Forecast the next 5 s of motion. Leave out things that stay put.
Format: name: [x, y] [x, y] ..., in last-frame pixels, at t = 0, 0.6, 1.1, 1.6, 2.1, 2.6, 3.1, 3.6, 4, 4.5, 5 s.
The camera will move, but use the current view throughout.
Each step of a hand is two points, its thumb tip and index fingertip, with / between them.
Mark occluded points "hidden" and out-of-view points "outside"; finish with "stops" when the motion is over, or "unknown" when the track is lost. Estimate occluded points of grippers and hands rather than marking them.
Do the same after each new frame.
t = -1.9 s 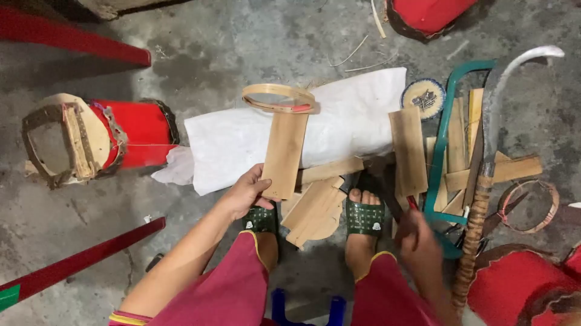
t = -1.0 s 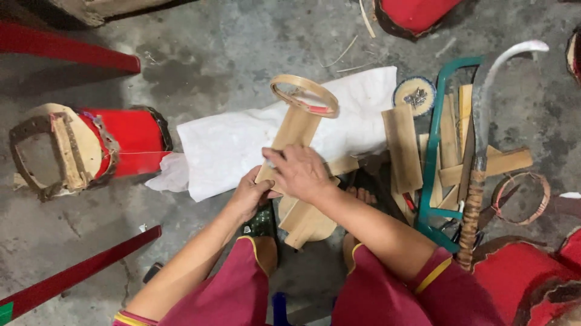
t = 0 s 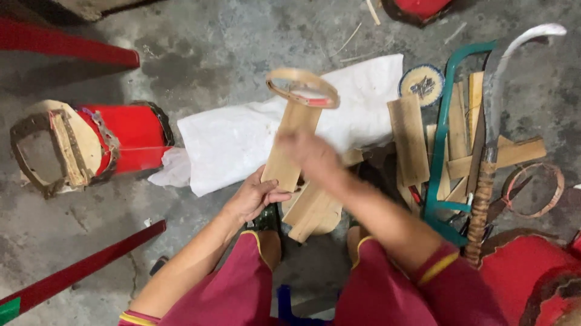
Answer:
wooden slat with bamboo hoop attached: [296, 125] [278, 139] [300, 174] [268, 168] [264, 155] [268, 160] [261, 157] [265, 160] [269, 159] [271, 162] [266, 166]
wooden slat with dark streak: [409, 140] [409, 140] [409, 140] [409, 140] [422, 138] [319, 154] [299, 158] [299, 158] [297, 158] [298, 159] [302, 160]
left hand: [275, 183]/[278, 167] [267, 189]/[269, 171] [285, 197]/[287, 191] [273, 168]/[257, 171] [259, 154]/[262, 146] [260, 163]/[259, 152] [253, 156]/[242, 149] [269, 155]/[267, 132] [274, 153]/[271, 127] [274, 155]/[274, 125] [272, 156]/[280, 126]
right hand: [298, 148]/[280, 138] [373, 175]/[377, 153] [333, 151]/[314, 133] [374, 139]/[366, 120] [407, 164]/[427, 143] [330, 164]/[324, 155] [305, 166]/[305, 148] [308, 167]/[307, 155] [304, 166]/[305, 155] [306, 165]/[309, 156] [310, 168]/[311, 162]

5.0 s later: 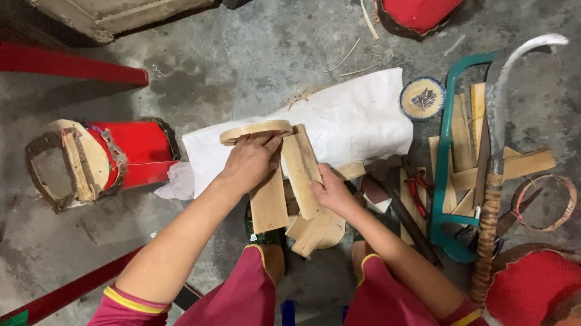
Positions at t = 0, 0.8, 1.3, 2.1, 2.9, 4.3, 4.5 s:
wooden slat with bamboo hoop attached: [267, 177] [282, 177] [303, 152] [263, 190] [308, 147] [319, 147] [317, 150]
wooden slat with dark streak: [302, 171] [374, 159] [381, 170] [331, 189] [308, 192] [286, 171] [285, 178]
left hand: [273, 167]/[280, 138] [286, 141]/[277, 138] [285, 122]/[276, 120] [257, 200]/[251, 205] [297, 182]/[298, 177] [277, 151]/[270, 142] [271, 151]/[271, 151]
right hand: [311, 179]/[311, 173] [379, 179]/[377, 160] [383, 189]/[391, 165] [345, 203]/[336, 188] [319, 199]/[325, 203] [342, 188]/[334, 155] [337, 191]/[335, 153]

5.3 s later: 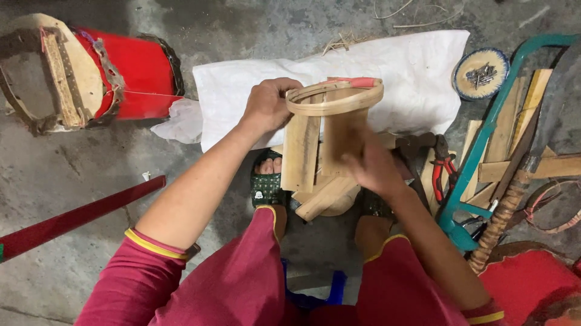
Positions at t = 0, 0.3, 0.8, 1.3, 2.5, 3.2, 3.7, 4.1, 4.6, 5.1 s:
wooden slat with bamboo hoop attached: [345, 125] [352, 115] [343, 120] [343, 116] [345, 116] [344, 117] [343, 114] [344, 115] [335, 115] [336, 111]
wooden slat with dark streak: [301, 147] [303, 140] [307, 143] [313, 141] [309, 138] [314, 140] [311, 138] stops
left hand: [300, 103]/[303, 92] [295, 102]/[297, 89] [296, 101]/[300, 88] [295, 94]/[292, 90] [301, 100]/[295, 83] [306, 101]/[294, 83] [300, 87]/[289, 83] [301, 87]/[289, 80] [302, 88]/[283, 81] [294, 90]/[288, 85]
right hand: [343, 153]/[350, 120] [355, 117]/[365, 96] [347, 119]/[355, 105] [349, 117]/[351, 112] [350, 122]/[354, 101] [348, 119]/[361, 106] [347, 117]/[353, 111] [348, 120]/[351, 111] [506, 92]/[503, 89] [498, 73]/[498, 74]

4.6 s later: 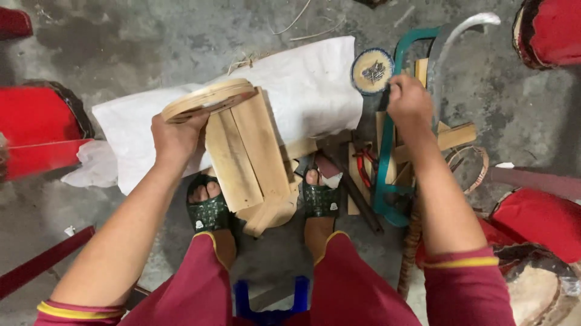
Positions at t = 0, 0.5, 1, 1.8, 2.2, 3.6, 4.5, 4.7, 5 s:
left hand: [213, 112]/[193, 109] [205, 116]/[198, 112] [211, 118]/[199, 114] [213, 115]/[197, 109] [216, 116]/[197, 108] [216, 114]/[206, 112] [214, 119]/[212, 118] [212, 118]/[209, 118] [212, 122]/[204, 111]
right hand: [394, 85]/[392, 82] [385, 70]/[386, 70] [376, 69]/[366, 58] [393, 69]/[395, 74] [374, 81]/[381, 77] [268, 132]/[263, 126] [234, 112]/[232, 106] [235, 112]/[230, 106] [230, 112]/[226, 108]

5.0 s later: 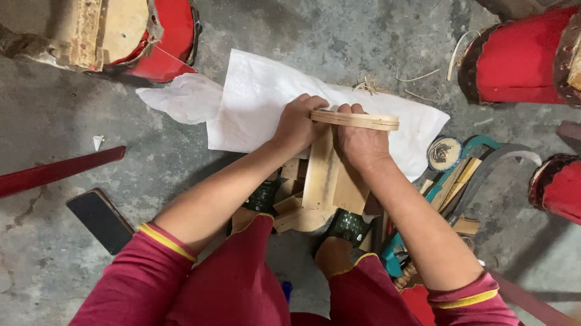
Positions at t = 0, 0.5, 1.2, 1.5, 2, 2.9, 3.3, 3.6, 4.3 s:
wooden slat with bamboo hoop attached: [350, 158] [355, 160] [358, 161] [358, 159] [355, 161] [359, 149] [356, 151] [359, 153] [350, 153]
small metal nail: hidden hidden hidden hidden hidden [356, 168] [351, 169] [366, 147] [358, 149]
left hand: [327, 120]/[327, 107] [332, 145]/[326, 152] [301, 122]/[313, 116] [327, 118]/[328, 114] [324, 119]/[327, 112] [321, 120]/[327, 111] [323, 112]/[329, 112] [324, 122]/[331, 113] [327, 107]/[334, 112]
right hand: [344, 122]/[344, 116] [342, 118]/[344, 119] [345, 123]/[341, 118] [347, 120]/[346, 112] [346, 118]/[347, 116] [366, 175]/[360, 177] [362, 174]/[356, 177] [372, 153]/[368, 154] [363, 156]/[361, 156]

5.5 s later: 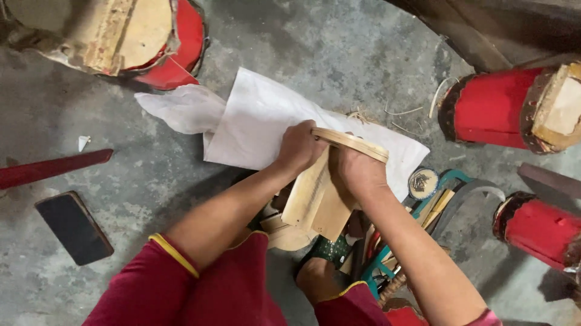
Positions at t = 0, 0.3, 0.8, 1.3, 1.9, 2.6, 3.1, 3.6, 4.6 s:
left hand: [325, 139]/[315, 139] [326, 140]/[315, 138] [324, 139]/[313, 137] [333, 139]/[326, 147] [324, 138]/[316, 144] [333, 143]/[322, 145] [339, 147]/[331, 148] [334, 146]/[332, 147] [331, 151]/[332, 147]
right hand: [347, 149]/[346, 145] [344, 150]/[347, 140] [341, 147]/[342, 140] [341, 143]/[342, 138] [335, 155]/[332, 147] [299, 237]/[287, 245] [297, 234]/[287, 230] [358, 232]/[348, 227] [344, 151]/[343, 158]

